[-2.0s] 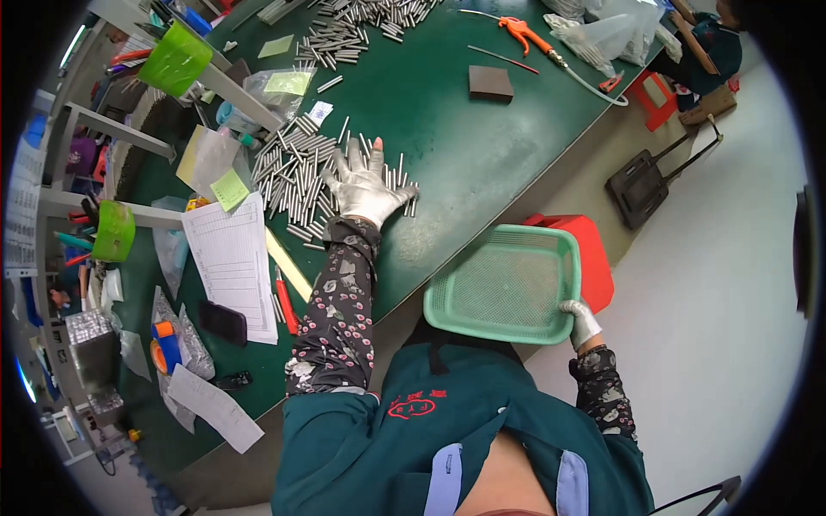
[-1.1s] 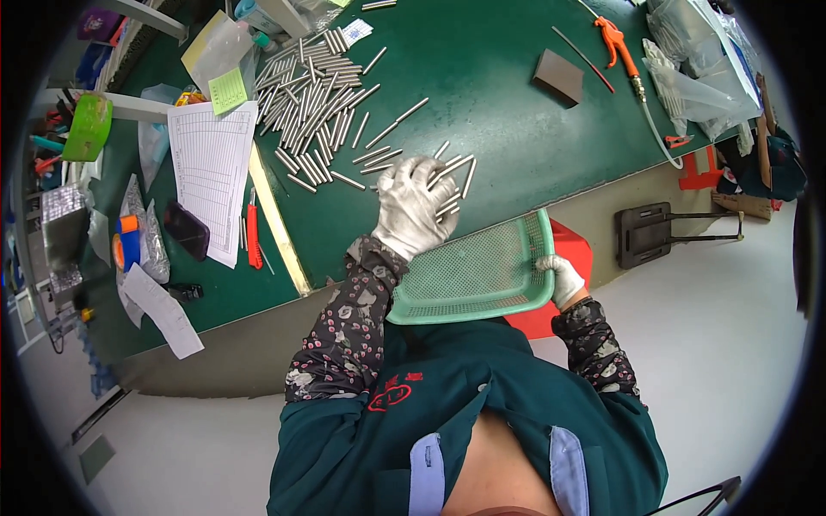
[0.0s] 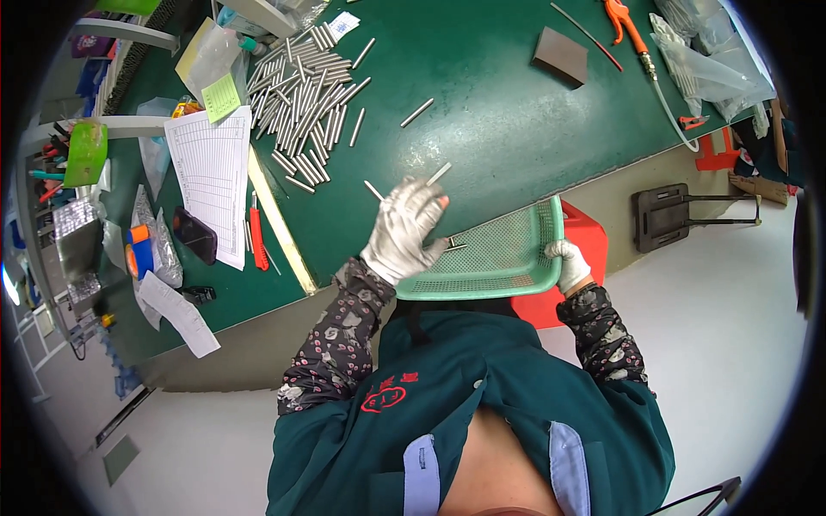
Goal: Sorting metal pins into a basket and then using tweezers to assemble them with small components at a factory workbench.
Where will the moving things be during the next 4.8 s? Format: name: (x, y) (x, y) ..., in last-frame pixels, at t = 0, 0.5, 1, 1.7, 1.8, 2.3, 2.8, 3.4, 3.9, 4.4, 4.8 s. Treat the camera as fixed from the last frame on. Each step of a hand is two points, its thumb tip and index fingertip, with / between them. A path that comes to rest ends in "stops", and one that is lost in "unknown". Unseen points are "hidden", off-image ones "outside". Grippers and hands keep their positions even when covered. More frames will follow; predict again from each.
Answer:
green plastic basket: (480, 250) (480, 246) (480, 247) (482, 246) (483, 246) (503, 242) (522, 233) (515, 234) (503, 244) (524, 278) (591, 299)
bunch of metal pins: (310, 146) (310, 146) (314, 130) (405, 163) (424, 176) (496, 246) (498, 234) hidden hidden hidden hidden
bunch of metal pins: hidden hidden hidden (397, 95) (397, 95) (397, 95) (397, 95) (421, 94) (475, 235) hidden hidden
metal pin: hidden hidden hidden hidden hidden hidden hidden hidden (412, 136) (418, 127) (572, 205)
left hand: (437, 241)/(446, 203) (407, 224)/(382, 190) (354, 138)/(310, 108) (409, 189)/(404, 166) (424, 205)/(424, 183) (501, 283)/(522, 262) (538, 196)/(562, 180) (445, 124)/(455, 78) (494, 275)/(522, 252) (420, 133)/(415, 126) (558, 207)/(564, 196)
right hand: (551, 248)/(550, 248) (555, 251)/(553, 248) (557, 254)/(555, 250) (555, 251)/(554, 247) (555, 251)/(554, 246) (557, 249)/(551, 236) (582, 248)/(575, 232) (581, 262)/(576, 248) (563, 266)/(557, 251) (585, 329)/(585, 323) (623, 377)/(623, 350)

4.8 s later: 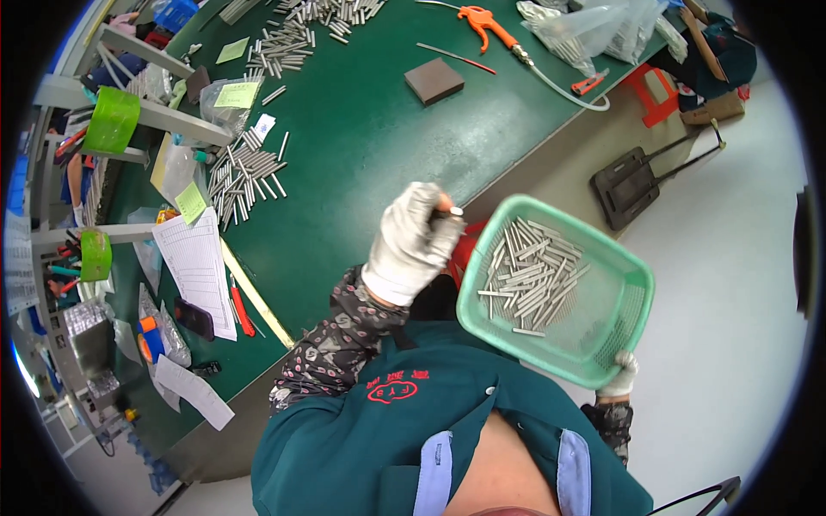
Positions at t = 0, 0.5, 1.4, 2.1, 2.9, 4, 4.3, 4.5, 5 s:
green plastic basket: (555, 292) (450, 176) (487, 180) (481, 184) (477, 183) (459, 181) (465, 183) (468, 183) (476, 185)
handful of metal pins: hidden (222, 192) (227, 183) (235, 181) (245, 177) (377, 159) hidden hidden hidden
handful of metal pins: hidden hidden hidden hidden hidden (213, 226) (213, 226) (234, 225) (240, 216)
left hand: (445, 218)/(440, 207) (306, 236)/(285, 213) (262, 204)/(218, 177) (266, 198)/(229, 171) (261, 193)/(251, 168) (390, 189)/(387, 148) (328, 199)/(320, 158) (251, 249)/(239, 204) (251, 230)/(237, 207)
right hand: (615, 354)/(607, 329) (541, 214)/(541, 214) (554, 173)/(574, 159) (549, 175)/(568, 162) (548, 175)/(563, 161) (533, 173)/(544, 160) (543, 175)/(554, 160) stops

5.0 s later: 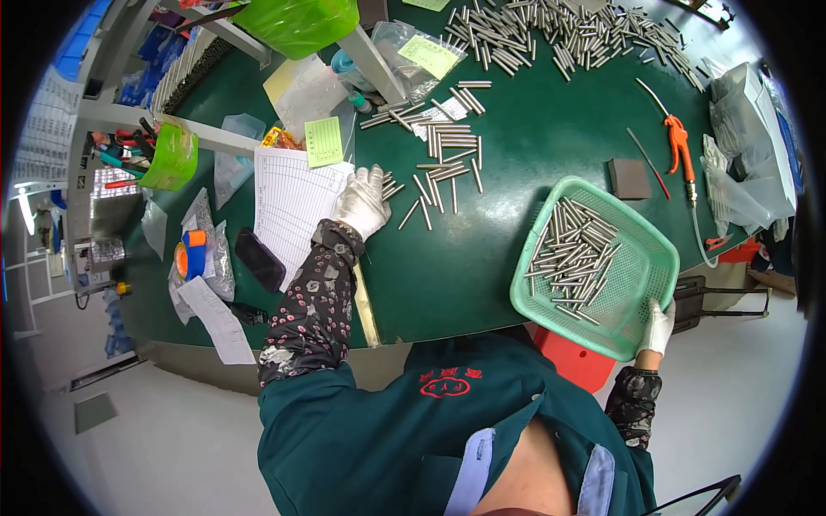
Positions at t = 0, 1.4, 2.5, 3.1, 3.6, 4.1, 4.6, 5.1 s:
handful of metal pins: (441, 175) (441, 175) (432, 145) (600, 224) hidden hidden hidden hidden
handful of metal pins: hidden hidden hidden (428, 212) (422, 215) (463, 177) (460, 175) (442, 170)
left hand: (380, 201)/(375, 168) (487, 220)/(457, 180) (438, 170)/(434, 166) (588, 225)/(586, 217) (429, 234)/(399, 198) (486, 184)/(439, 163) (463, 186)/(448, 168) (446, 175)/(438, 164)

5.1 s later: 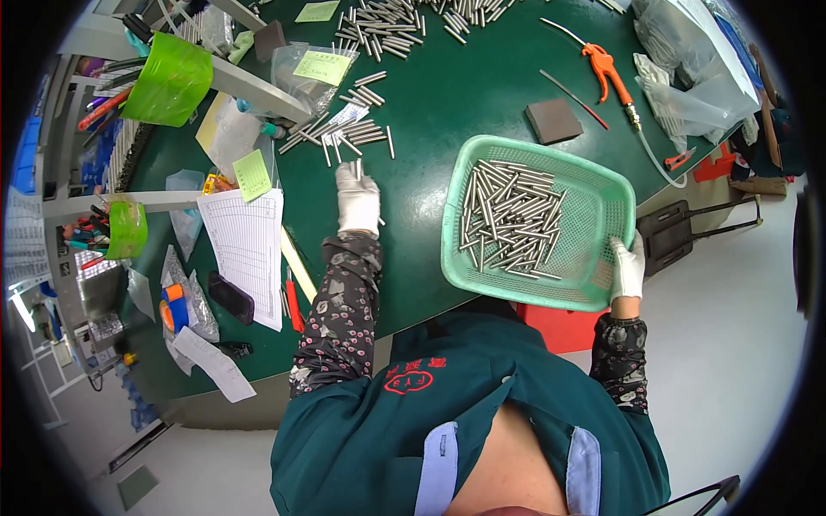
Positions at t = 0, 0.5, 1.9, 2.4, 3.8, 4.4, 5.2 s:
green plastic basket: (538, 223) (535, 223) (544, 229) (542, 233) (544, 233) (549, 231) (553, 233)
handful of metal pins: (357, 172) (503, 200) hidden hidden hidden hidden hidden
handful of metal pins: (363, 133) (363, 133) (383, 127) (425, 105) (501, 180) hidden hidden
left hand: (364, 175)/(356, 166) (504, 216)/(506, 188) (393, 145)/(393, 125) (428, 132)/(448, 103) (485, 202)/(482, 193) (301, 155)/(296, 135) (319, 135)/(311, 134)

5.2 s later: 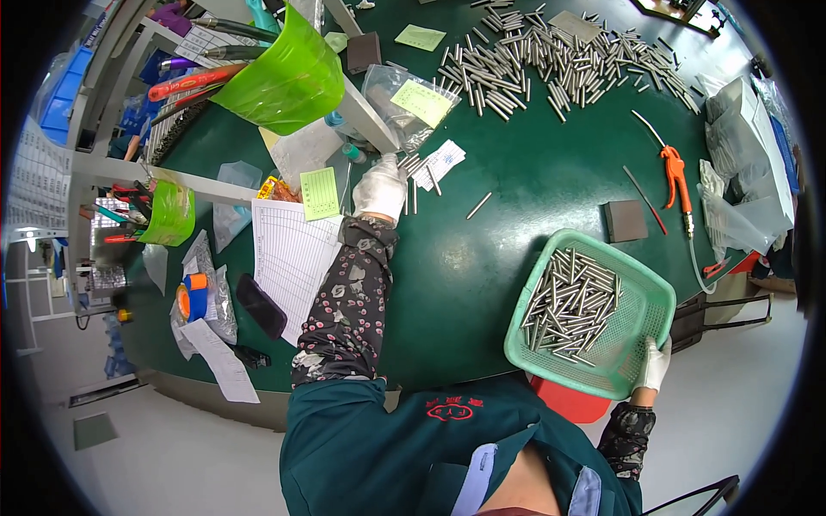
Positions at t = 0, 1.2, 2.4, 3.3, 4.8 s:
handful of metal pins: (403, 168) (572, 275) hidden hidden hidden
handful of metal pins: hidden (358, 225) (355, 213) (402, 198) (569, 265)
left hand: (401, 170)/(391, 166) (578, 292)/(568, 270) (366, 221)/(345, 215) (403, 205)/(388, 200) (536, 262)/(547, 236)

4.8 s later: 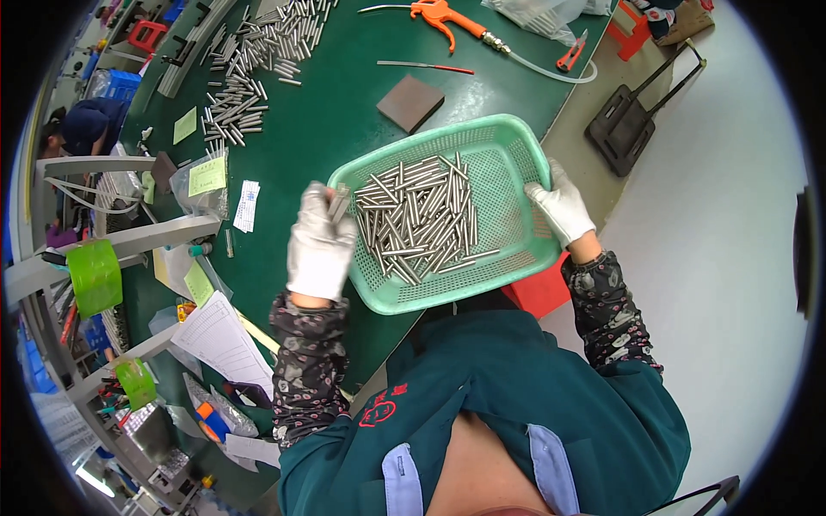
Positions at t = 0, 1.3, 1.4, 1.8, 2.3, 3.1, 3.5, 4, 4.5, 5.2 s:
green plastic basket: (445, 213) (412, 197) (411, 197) (397, 200) (464, 191) (686, 62) outside outside outside outside
red plastic stool: (539, 290) (527, 236) (517, 214) (505, 156) stops
left hand: (339, 218)/(327, 191) (330, 232)/(299, 212) (330, 233)/(299, 212) (314, 231)/(294, 221) (361, 223)/(351, 215) (643, 25)/(635, 19) outside outside outside (541, 95)/(532, 92)
right hand: (530, 185)/(538, 161) (552, 268)/(548, 267) (544, 252)/(542, 250) (521, 190)/(518, 173) (552, 182)/(544, 162) (722, 96)/(718, 88) (691, 22)/(690, 18) outside outside outside

